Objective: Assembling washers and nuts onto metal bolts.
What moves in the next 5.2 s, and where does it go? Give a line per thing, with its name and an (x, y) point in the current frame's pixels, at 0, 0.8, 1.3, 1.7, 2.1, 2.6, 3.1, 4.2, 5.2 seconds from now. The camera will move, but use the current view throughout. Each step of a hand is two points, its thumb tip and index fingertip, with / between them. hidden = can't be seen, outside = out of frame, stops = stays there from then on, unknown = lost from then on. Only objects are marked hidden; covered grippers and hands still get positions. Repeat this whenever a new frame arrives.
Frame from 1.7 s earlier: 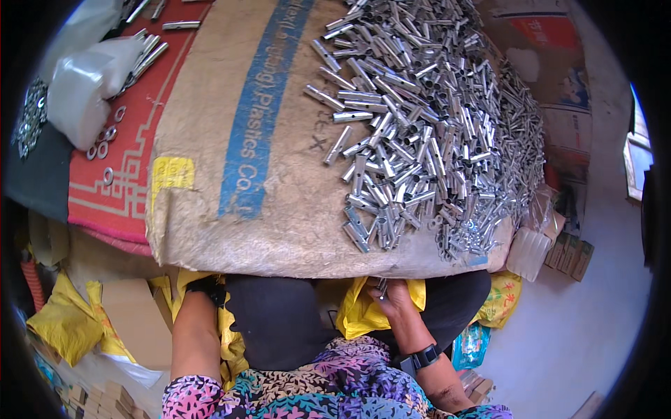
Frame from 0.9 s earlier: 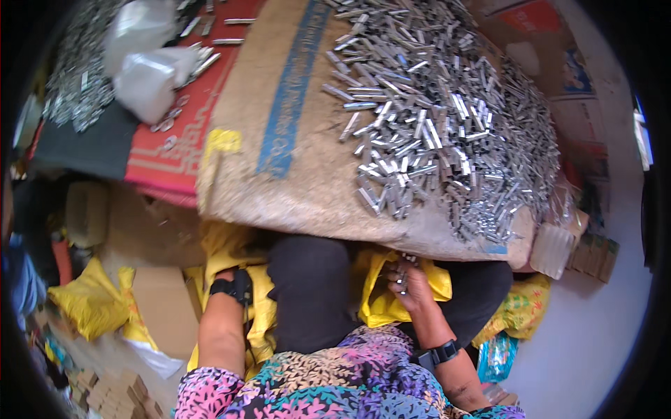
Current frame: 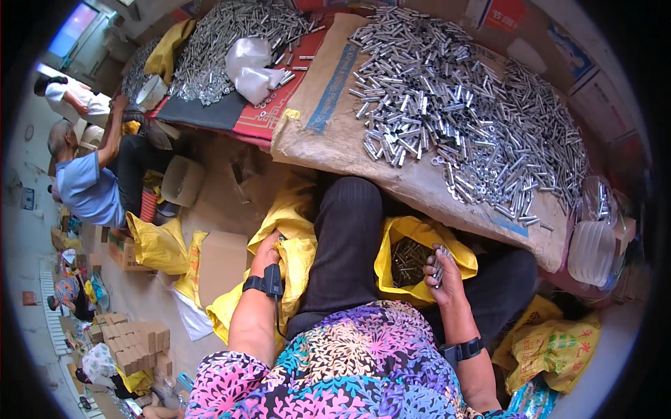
bunch of silver sleeve bolts: (438, 268) (439, 275) (443, 276) (442, 276) (442, 277) (440, 275) (440, 275) (457, 256) (439, 209)
handful of small spring washers: hidden (273, 256) (266, 217) (369, 170) (420, 135) hidden hidden (433, 163) (433, 163)
left hand: (283, 236)/(290, 229) (272, 241)/(271, 240) (265, 199)/(262, 197) (377, 147)/(369, 144) (435, 140)/(423, 129) (435, 150)/(433, 136) (436, 162)/(433, 142) (432, 194)/(438, 183) (426, 193)/(443, 193)
right hand: (439, 251)/(437, 247) (442, 260)/(439, 253) (445, 262)/(442, 255) (443, 265)/(441, 258) (441, 266)/(439, 258) (440, 266)/(437, 259) (441, 266)/(438, 258) (460, 244)/(459, 235) (435, 216)/(446, 195)

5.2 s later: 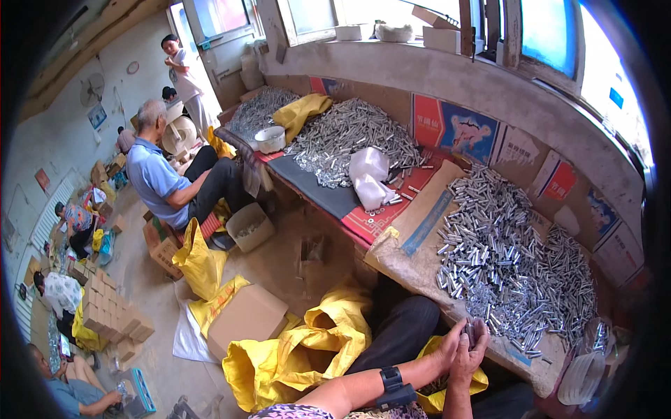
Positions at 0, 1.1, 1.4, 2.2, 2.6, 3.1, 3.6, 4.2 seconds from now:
bunch of silver sleeve bolts: (471, 333) (457, 349) (448, 356) (445, 343) (445, 346) (441, 347) stops
left hand: (464, 321)/(476, 323) (465, 352)/(466, 351) (459, 347)/(461, 352) (459, 336)/(459, 338) (459, 338)/(459, 341) (456, 337)/(455, 341) (456, 339)/(453, 342) (455, 341)/(451, 345)
right hand: (468, 337)/(480, 323) (473, 343)/(471, 341) (465, 348)/(464, 348) (480, 335)/(486, 328) (479, 334)/(484, 332) (481, 337)/(483, 338) (472, 339)/(475, 338) (465, 339)/(465, 339)

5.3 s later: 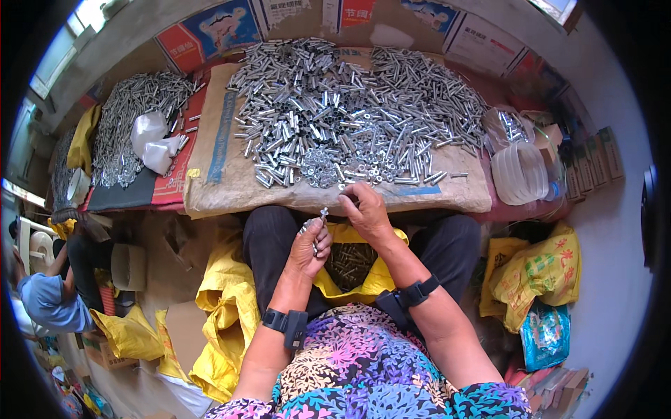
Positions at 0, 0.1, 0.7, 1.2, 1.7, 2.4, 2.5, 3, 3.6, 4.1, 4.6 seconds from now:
bunch of silver sleeve bolts: (311, 237) (313, 237) (314, 238) (314, 239) (314, 239) (317, 239) (317, 240) (317, 241) (326, 243) (336, 245) (336, 248)
silver sleeve bolt: (323, 216) (325, 216) (328, 220) (328, 219) (327, 220) (337, 227) (338, 229) (339, 232) (350, 238) (363, 241) (356, 250)
small hex nut: hidden hidden hidden hidden hidden (340, 224) (341, 226) (343, 231) (354, 236) (368, 241) (358, 250)
left hand: (318, 220)/(322, 224) (320, 220)/(322, 226) (323, 223)/(322, 229) (323, 224)/(322, 230) (324, 223)/(322, 231) (331, 229)/(327, 237) (331, 229)/(327, 237) (333, 232)/(330, 238) (345, 237)/(342, 243) (355, 240)/(353, 246) (353, 245)/(352, 244)
right hand: (342, 198)/(345, 197) (343, 207)/(346, 205) (345, 214)/(346, 208) (376, 182)/(378, 176) (366, 194)/(368, 191) (344, 227)/(342, 220) (346, 227)/(344, 218) (350, 233)/(345, 225) (354, 230)/(362, 231) (382, 213)/(361, 198) (382, 211)/(368, 204)

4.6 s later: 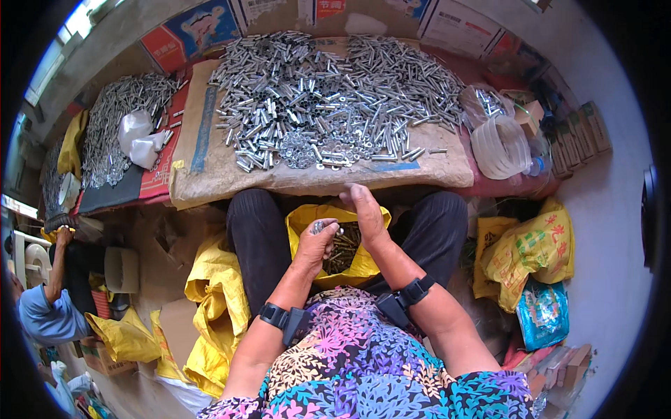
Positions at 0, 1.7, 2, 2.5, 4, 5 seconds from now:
bunch of silver sleeve bolts: (319, 229) (305, 227) (302, 227) (302, 227) (299, 226) (306, 230)
left hand: (335, 225)/(335, 225) (309, 209)/(314, 211) (308, 209)/(313, 210) (308, 209)/(312, 212) (303, 208)/(307, 209) (314, 213)/(317, 215)
right hand: (361, 187)/(348, 183) (327, 174)/(328, 170) (331, 183)/(334, 180) (322, 201)/(324, 198) (329, 184)/(330, 182) (331, 197)/(332, 192)

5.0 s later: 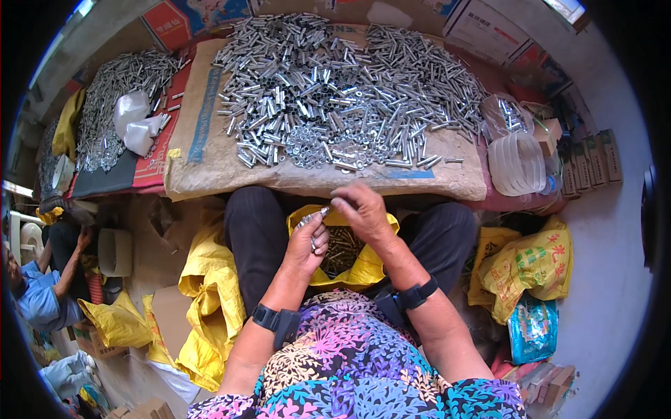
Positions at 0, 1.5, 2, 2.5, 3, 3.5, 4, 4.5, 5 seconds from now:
bunch of silver sleeve bolts: (309, 231) (311, 233) (308, 235) (314, 236) (336, 233) (326, 233) (325, 235) (320, 241) (316, 236)
silver sleeve bolt: (324, 212) (325, 215) (322, 217) (332, 220) (340, 225) (348, 230) hidden hidden hidden
left hand: (318, 215)/(321, 217) (320, 217)/(319, 221) (318, 217)/(320, 220) (327, 221)/(326, 226) (348, 229)/(348, 234) (343, 229)/(345, 229) (339, 237)/(339, 238) (327, 223)/(335, 222) (322, 218)/(325, 218)
right hand: (339, 201)/(340, 195) (372, 169)/(374, 164) (332, 216)/(327, 208) (341, 220)/(339, 214) (346, 198)/(336, 195) (365, 192)/(343, 180) (336, 228)/(333, 225) (342, 215)/(341, 215) (347, 175)/(352, 169)

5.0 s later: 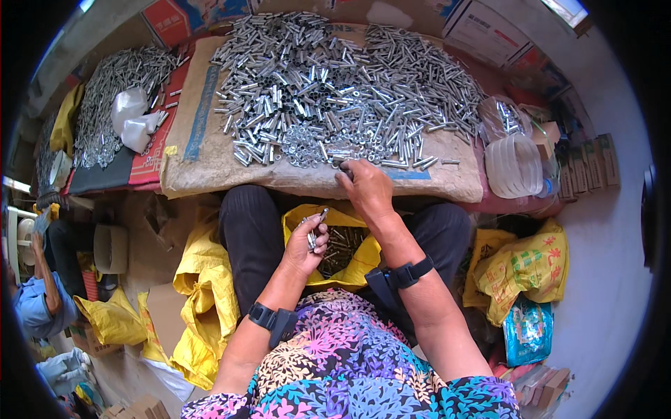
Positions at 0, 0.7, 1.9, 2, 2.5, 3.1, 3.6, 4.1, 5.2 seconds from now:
bunch of silver sleeve bolts: (310, 236) (310, 238) (301, 228) (300, 228) (298, 228) (302, 232) (304, 232) (307, 234) (305, 237)
silver sleeve bolt: (323, 215) (322, 217) (313, 206) (313, 206) (311, 206) (314, 210) (321, 214) stops
flat steel washer: hidden (363, 170) (315, 202) (315, 202) (313, 202) (316, 207) (322, 212) stops
left hand: (317, 217)/(320, 218) (317, 220)/(319, 219) (307, 212)/(308, 217) (306, 211)/(308, 216) (306, 213)/(306, 216) (310, 215)/(308, 222) (315, 218)/(315, 224) (318, 218)/(319, 220) (315, 219)/(313, 222)
right hand: (342, 175)/(347, 170) (364, 170)/(363, 172) (323, 173)/(325, 167) (320, 171)/(323, 163) (327, 166)/(329, 164) (335, 198)/(336, 196) (331, 213)/(331, 209) (370, 178)/(373, 171) (343, 198)/(341, 190)

